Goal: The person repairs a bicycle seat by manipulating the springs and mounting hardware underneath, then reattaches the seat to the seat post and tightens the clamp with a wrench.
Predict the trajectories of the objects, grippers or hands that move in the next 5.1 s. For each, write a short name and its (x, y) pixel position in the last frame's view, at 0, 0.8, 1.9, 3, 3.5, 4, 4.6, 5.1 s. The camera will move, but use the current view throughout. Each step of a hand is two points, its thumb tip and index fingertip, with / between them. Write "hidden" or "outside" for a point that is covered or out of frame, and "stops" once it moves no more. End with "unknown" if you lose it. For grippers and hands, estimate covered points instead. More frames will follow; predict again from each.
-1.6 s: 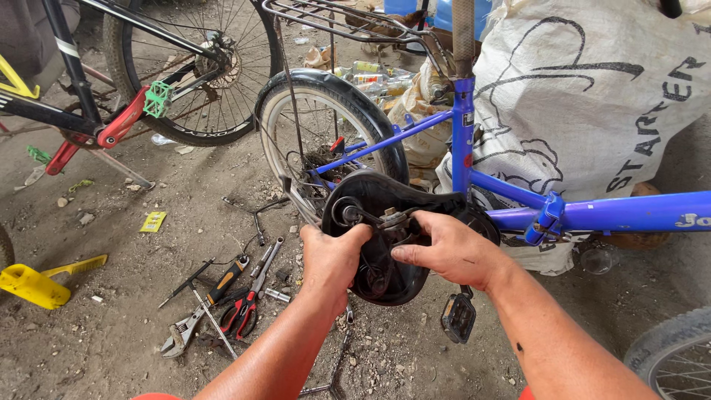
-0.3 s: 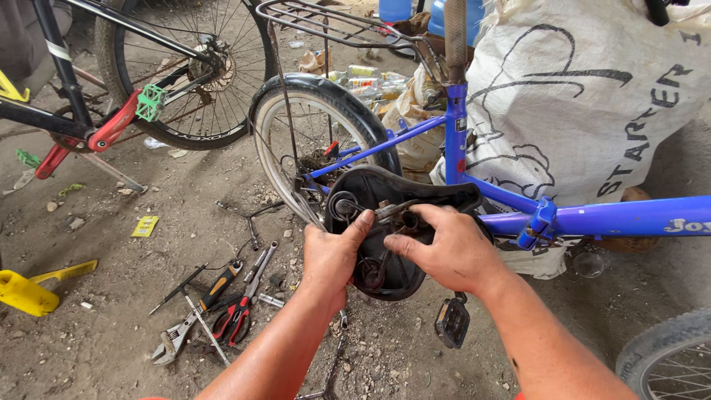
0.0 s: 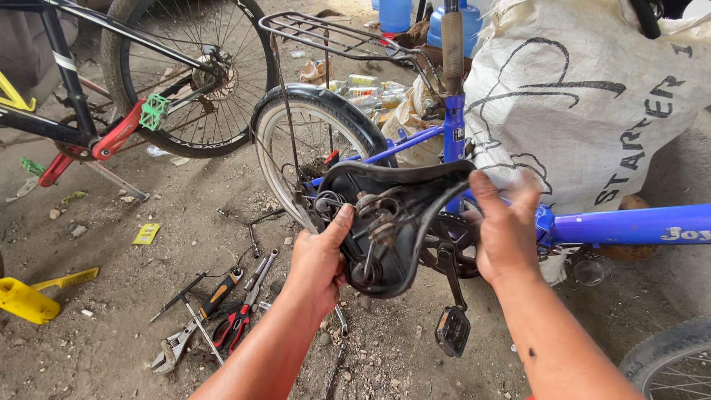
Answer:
black bicycle saddle: (387, 220) (379, 238) (418, 203) (403, 217) (400, 211) (403, 223) (398, 225) (417, 216)
dark metal socket wrench: (308, 220) (301, 192) (350, 231) (363, 231) (354, 227) (346, 231) (350, 236) (320, 237)
left hand: (346, 203)/(336, 226) (344, 208)/(334, 210) (322, 258)/(322, 257) (350, 264)/(345, 263) (330, 258)/(329, 248) (325, 247)/(320, 242) (325, 252)/(320, 259) (293, 240)/(294, 241)
right hand: (478, 172)/(512, 164) (434, 255)/(424, 252) (429, 217)/(447, 216) (405, 232)/(425, 228) (416, 225)/(427, 216) (429, 234)/(434, 221) (414, 233)/(422, 221) (437, 225)/(447, 221)

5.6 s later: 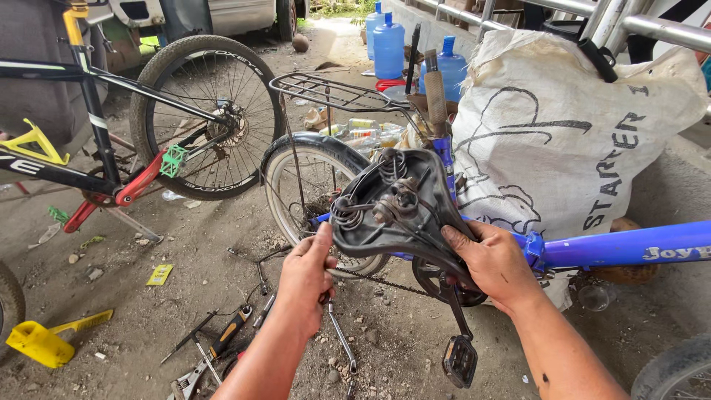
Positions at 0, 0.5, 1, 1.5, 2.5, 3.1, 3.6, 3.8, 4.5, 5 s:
black bicycle saddle: (402, 211) (413, 216) (464, 192) (433, 147) (431, 26) (433, 13) (429, 14) (429, 14) (429, 11) (434, 16)
dark metal socket wrench: (337, 273) (340, 263) (401, 97) (379, 70) outside hidden hidden hidden hidden outside
left hand: (325, 229)/(334, 243) (332, 207)/(339, 223) (432, 189)/(410, 121) (391, 91)/(369, 101) outside outside outside outside outside outside/(371, 6)
right hand: (447, 232)/(438, 238) (465, 225)/(449, 248) (530, 213)/(499, 228) (560, 159)/(501, 149) outside/(505, 0) outside outside outside outside (461, 0)/(462, 7)

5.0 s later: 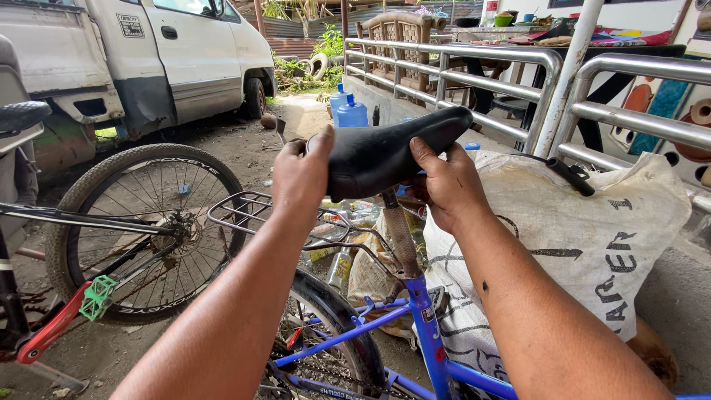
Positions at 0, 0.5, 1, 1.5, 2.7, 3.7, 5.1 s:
black bicycle saddle: (389, 153) (384, 149) (383, 165) (382, 165) (387, 176) (397, 166) (397, 168)
dark metal socket wrench: (282, 137) (291, 138) hidden hidden (288, 205) (373, 258) (383, 256)
left hand: (330, 126)/(319, 142) (344, 136)/(309, 135) (340, 155)/(315, 156) (328, 144)/(307, 157) (308, 243)/(307, 222) (359, 310)/(360, 268) (394, 304)/(380, 258)
right hand: (416, 139)/(419, 139) (413, 145)/(411, 147) (410, 162)/(412, 162) (404, 187)/(421, 180) (424, 155)/(432, 153) (429, 169)/(424, 167) (425, 176)/(410, 172)

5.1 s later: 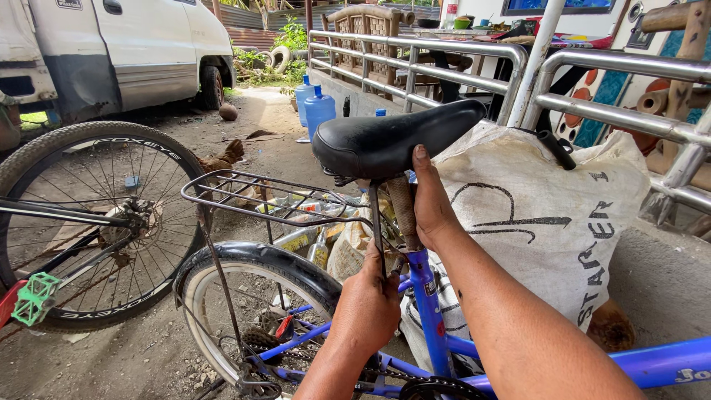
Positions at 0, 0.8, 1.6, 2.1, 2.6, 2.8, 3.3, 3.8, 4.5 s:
dark metal socket wrench: (378, 231) (352, 245) (370, 234) (375, 230) (331, 224) (356, 229) (374, 231) (345, 232) (358, 226)
left hand: (390, 279)/(375, 234) (357, 289)/(358, 275) (371, 276)/(366, 269) (385, 270)/(387, 258) (323, 262)/(324, 250) (358, 273)/(359, 269) (387, 272)/(390, 273) (351, 271)/(351, 267) (351, 262)/(353, 261)
right hand: (423, 148)/(401, 149) (417, 145)/(389, 153) (425, 147)/(383, 177) (426, 144)/(383, 182) (425, 146)/(387, 163) (425, 145)/(384, 174) (424, 146)/(385, 176) (424, 148)/(393, 159) (426, 146)/(382, 179)

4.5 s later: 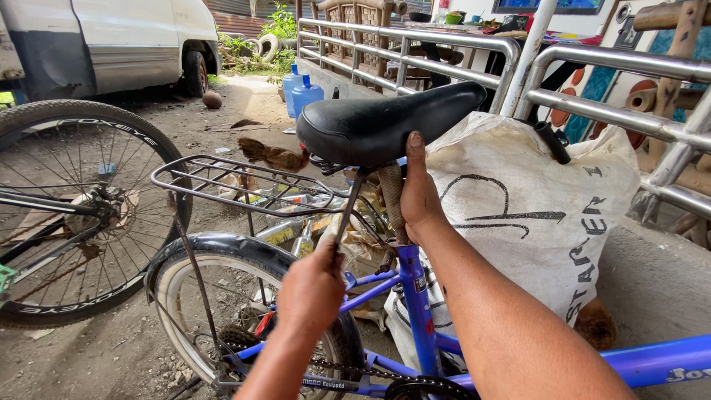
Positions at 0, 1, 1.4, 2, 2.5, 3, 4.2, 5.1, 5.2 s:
dark metal socket wrench: (345, 220) (368, 226) (315, 217) (375, 225) (333, 220) (375, 224) (372, 226) (352, 224) (363, 226)
left hand: (337, 256)/(339, 256) (379, 267)/(381, 267) (300, 253)/(300, 245) (392, 266)/(393, 278) (332, 255)/(330, 259) (392, 262)/(391, 275) (388, 265)/(385, 274) (352, 263)/(350, 275) (368, 266)/(364, 278)
right hand: (419, 137)/(372, 172) (420, 136)/(374, 172) (419, 138)/(375, 158) (419, 136)/(385, 153) (426, 135)/(369, 155) (418, 136)/(375, 162) (419, 131)/(381, 137) stops

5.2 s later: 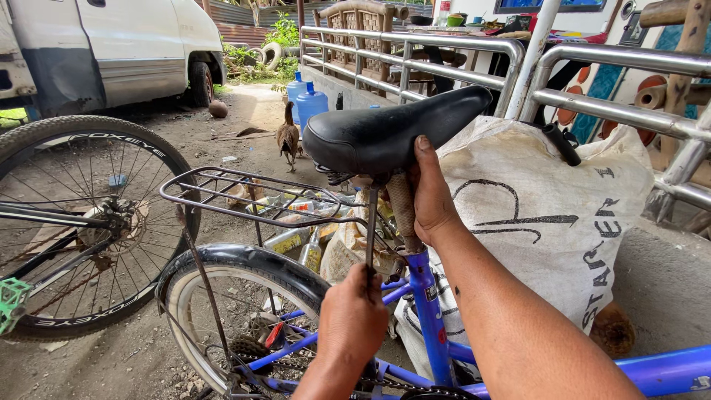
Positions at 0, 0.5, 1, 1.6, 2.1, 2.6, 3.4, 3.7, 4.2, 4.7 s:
dark metal socket wrench: (370, 236) (380, 237) (339, 231) (381, 235) (339, 224) (374, 236) (343, 237) (351, 239) (348, 233) (371, 234)
left hand: (376, 276)/(373, 288) (396, 273)/(393, 281) (335, 265)/(331, 271) (399, 279)/(396, 289) (325, 258)/(318, 261) (387, 276)/(383, 286) (336, 267)/(330, 269) (344, 273)/(335, 280) (351, 266)/(343, 275) (385, 278)/(383, 289)

